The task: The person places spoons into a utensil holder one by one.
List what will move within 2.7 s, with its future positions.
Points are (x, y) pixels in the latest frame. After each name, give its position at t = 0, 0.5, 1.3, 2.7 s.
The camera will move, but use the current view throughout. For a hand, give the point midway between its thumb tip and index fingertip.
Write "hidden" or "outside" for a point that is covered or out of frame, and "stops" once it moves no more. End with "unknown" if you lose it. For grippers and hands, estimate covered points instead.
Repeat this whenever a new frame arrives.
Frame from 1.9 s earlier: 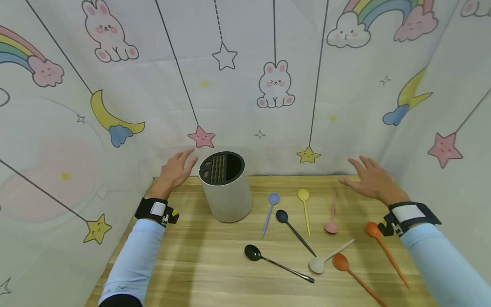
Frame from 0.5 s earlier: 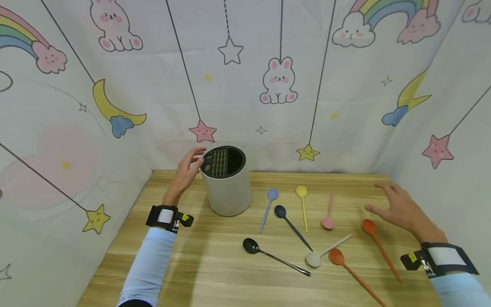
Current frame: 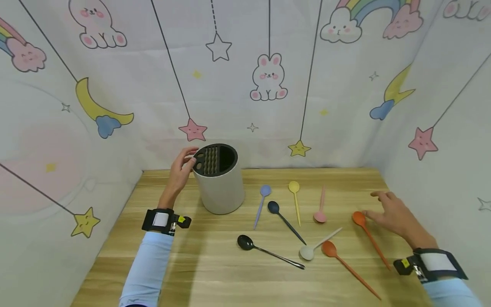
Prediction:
orange spoon: (371, 239) (371, 239) (372, 240) (373, 217)
right hand: (360, 203) (359, 220) (358, 226) (360, 205)

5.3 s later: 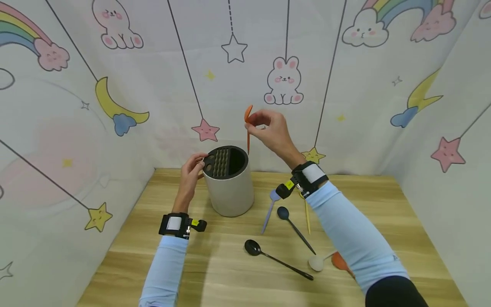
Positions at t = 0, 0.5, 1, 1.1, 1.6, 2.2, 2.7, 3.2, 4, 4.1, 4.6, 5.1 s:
orange spoon: (248, 131) (243, 142) (242, 149) (242, 150) (242, 154) (241, 155) (235, 157) stops
right hand: (243, 125) (238, 136) (238, 144) (237, 145) (238, 149) (236, 150) (250, 147) (294, 163) (318, 197) (320, 201) (333, 222) (339, 241)

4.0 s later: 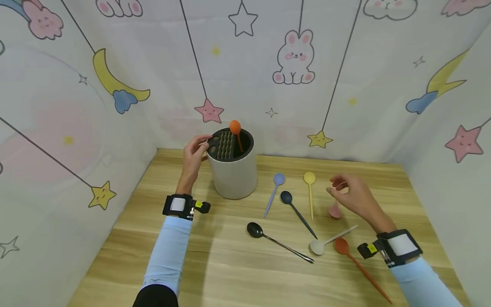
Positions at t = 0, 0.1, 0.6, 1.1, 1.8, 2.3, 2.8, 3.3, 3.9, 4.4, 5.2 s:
orange spoon: (361, 268) (361, 268) (361, 268) (361, 268) (361, 268) (360, 273) (349, 273) (357, 251) (351, 221) (343, 192) (315, 158)
right hand: (323, 184) (325, 188) (337, 209) (341, 228) (342, 251) (344, 256) (344, 257) (348, 238) (339, 205) (333, 175) (308, 147)

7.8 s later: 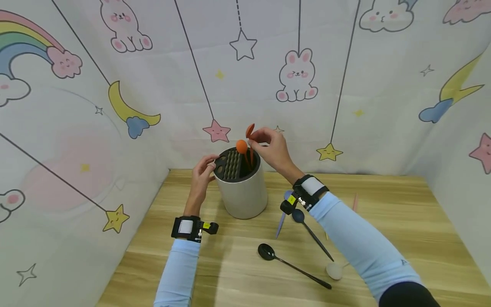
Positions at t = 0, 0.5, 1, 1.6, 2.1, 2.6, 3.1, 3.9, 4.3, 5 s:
right hand: (246, 141) (246, 144) (245, 147) (250, 145) (278, 157) (293, 183) (301, 215) (325, 252) (331, 261) (333, 266)

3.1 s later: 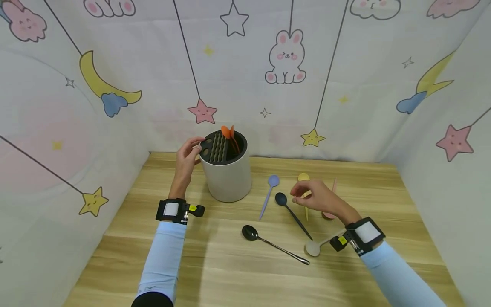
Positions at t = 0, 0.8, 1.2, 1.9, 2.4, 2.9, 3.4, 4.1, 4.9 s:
white spoon: (326, 241) (326, 241) (326, 241) (322, 245) (321, 229) (310, 214) (303, 193) (285, 166) (260, 134)
right hand: (287, 197) (308, 231) (313, 239) (315, 243) (313, 228) (304, 213) (293, 189) (279, 163) (256, 131)

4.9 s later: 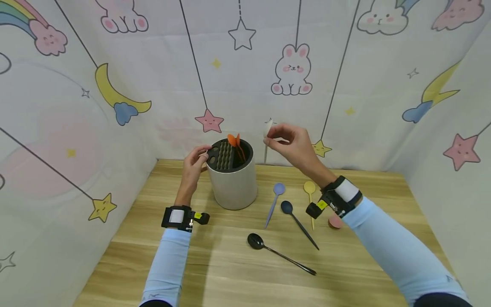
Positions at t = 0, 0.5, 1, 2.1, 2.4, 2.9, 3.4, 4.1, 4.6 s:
white spoon: (267, 142) (253, 131) (247, 135) (246, 145) (245, 145) (246, 148) stops
right hand: (262, 140) (249, 126) (243, 127) (241, 138) (240, 140) (241, 142) (252, 143) (264, 172) (257, 196)

